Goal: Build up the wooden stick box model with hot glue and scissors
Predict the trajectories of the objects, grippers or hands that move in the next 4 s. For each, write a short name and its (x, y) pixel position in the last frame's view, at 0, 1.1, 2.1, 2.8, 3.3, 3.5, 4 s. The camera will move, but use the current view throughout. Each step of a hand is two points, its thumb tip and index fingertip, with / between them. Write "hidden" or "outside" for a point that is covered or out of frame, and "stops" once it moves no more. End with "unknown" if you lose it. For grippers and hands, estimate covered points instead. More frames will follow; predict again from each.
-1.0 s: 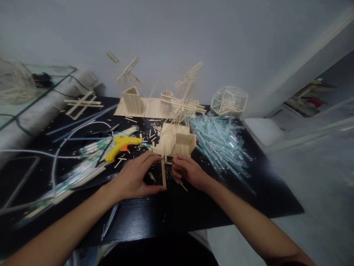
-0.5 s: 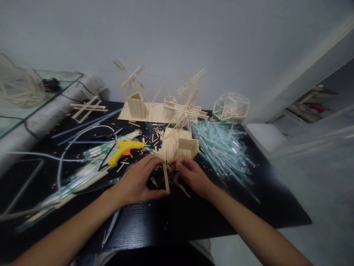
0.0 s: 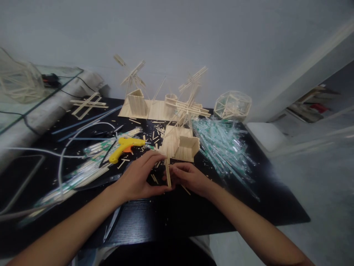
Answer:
small bunch of wooden sticks: (168, 173) (163, 170) (159, 161) (164, 165) (164, 167) (163, 169) (166, 173)
left hand: (168, 187)/(167, 158) (159, 161)/(155, 168) (150, 151)/(148, 157) (155, 156)/(153, 163) (160, 170)/(161, 161) (159, 170)/(159, 166) (160, 174)/(163, 171)
right hand: (172, 169)/(166, 175) (165, 180)/(162, 177) (170, 177)/(177, 170) (169, 171)/(168, 176) (169, 173)/(169, 179) (169, 176)/(169, 182) (168, 178)/(169, 183)

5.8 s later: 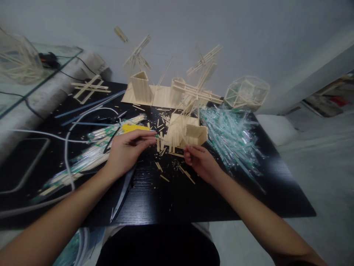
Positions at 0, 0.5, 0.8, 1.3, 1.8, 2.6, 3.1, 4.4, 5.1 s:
small bunch of wooden sticks: (180, 143) (177, 142) (173, 145) (172, 148) (174, 148) (172, 145) (172, 147) (170, 157) (170, 156)
left hand: (157, 141)/(155, 134) (153, 139)/(152, 140) (149, 135)/(146, 146) (165, 149)/(165, 148) (167, 151)/(165, 153) (162, 146)/(158, 144) (162, 145)/(160, 148) (165, 159)/(170, 155) (162, 156)/(165, 153)
right hand: (187, 147)/(185, 151) (183, 150)/(181, 155) (180, 153)/(179, 159) (179, 157)/(178, 163) (183, 155)/(180, 161) (180, 153)/(178, 159) (180, 154)/(178, 160) (176, 160)/(172, 159) (176, 157)/(176, 164)

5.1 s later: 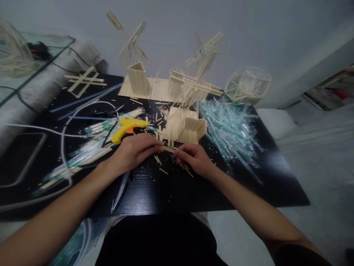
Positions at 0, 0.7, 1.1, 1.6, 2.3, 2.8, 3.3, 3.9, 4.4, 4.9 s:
black scissors: (123, 185) (123, 185) (123, 185) (123, 185) (158, 132) (160, 143) (162, 145) (163, 143) stops
small bunch of wooden sticks: (169, 149) (168, 154) (168, 150) (173, 145) (175, 143) (176, 143) (177, 148) stops
left hand: (161, 150)/(164, 147) (159, 145)/(159, 147) (158, 144)/(153, 140) (125, 186)/(114, 165) (149, 141)/(152, 128) (151, 149)/(159, 137) (152, 152)/(158, 143) (153, 150)/(154, 148) (151, 150)/(150, 148) (151, 149)/(145, 149)
right hand: (175, 151)/(175, 158) (175, 152)/(170, 158) (172, 156)/(169, 157) (175, 150)/(172, 151) (178, 149)/(177, 149) (179, 148)/(179, 152) (180, 149)/(180, 154) (179, 148)/(180, 153) (179, 148)/(179, 153) (179, 147)/(177, 151)

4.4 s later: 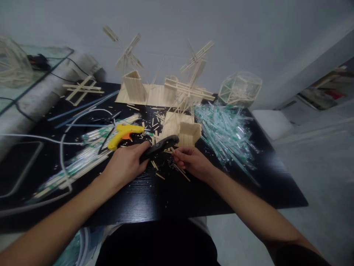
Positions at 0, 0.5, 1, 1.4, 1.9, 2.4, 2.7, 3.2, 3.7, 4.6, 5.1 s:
black scissors: (157, 148) (157, 147) (152, 142) (154, 147) (156, 146) (157, 147) (157, 146) (156, 146) (156, 148) stops
small bunch of wooden sticks: (171, 151) (171, 151) (170, 148) (174, 144) (176, 144) (176, 147) stops
left hand: (147, 155)/(147, 154) (148, 154)/(142, 154) (151, 149)/(146, 149) (149, 153)/(147, 144) (148, 153)/(146, 145) (148, 155)/(145, 150) (149, 154)/(145, 146) (149, 154)/(146, 147) (149, 154)/(149, 142) (149, 154)/(151, 140) (147, 155)/(146, 152)
right hand: (175, 153)/(175, 158) (175, 152)/(173, 156) (174, 151)/(174, 154) (176, 148)/(175, 149) (181, 149)/(178, 151) (181, 153)/(176, 152) (181, 152)/(175, 152) (181, 151)/(176, 152) stops

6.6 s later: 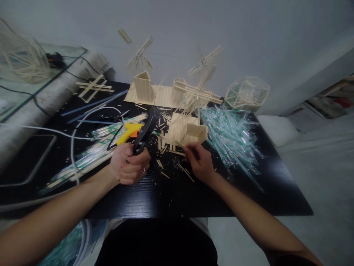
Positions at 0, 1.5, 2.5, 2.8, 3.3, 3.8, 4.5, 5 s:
black scissors: (144, 135) (149, 137) (159, 169) (158, 166) (154, 170) stops
small bunch of wooden sticks: (180, 146) (178, 146) (179, 145) (178, 146) (170, 158) (169, 154) (165, 161) (174, 149)
left hand: (135, 148)/(129, 157) (148, 157)/(142, 160) (153, 174)/(160, 159) (156, 174)/(161, 157) (165, 156)/(164, 158) (160, 150)/(159, 153) (168, 163)/(167, 164) (161, 150)/(162, 145)
right hand: (185, 149)/(184, 150) (182, 151)/(182, 151) (183, 148)/(183, 151) (181, 149)/(181, 151) (174, 161)/(174, 162) (176, 157)/(176, 160) (171, 165)/(170, 165) (177, 152)/(178, 151)

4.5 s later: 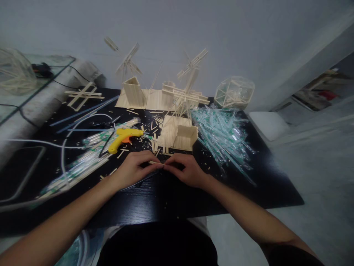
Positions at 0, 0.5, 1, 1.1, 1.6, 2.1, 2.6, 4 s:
small bunch of wooden sticks: (158, 164) (167, 152) (166, 155) (167, 156) (169, 155) (167, 155) (164, 160) (162, 166)
short wooden stick: hidden hidden (151, 148) (151, 147) (150, 144) (161, 158) (162, 161) (161, 166)
left hand: (161, 166)/(161, 167) (155, 153)/(155, 149) (150, 151)/(149, 150) (151, 152)/(148, 150) (147, 149)/(144, 151) (164, 160)/(162, 161) (165, 164)/(162, 163) (167, 164)/(161, 170)
right hand: (164, 168)/(164, 168) (170, 154)/(171, 154) (168, 157)/(173, 157) (169, 156)/(172, 158) (170, 156)/(172, 152) (165, 167)/(166, 145) (163, 177)/(163, 149) (161, 182)/(161, 153)

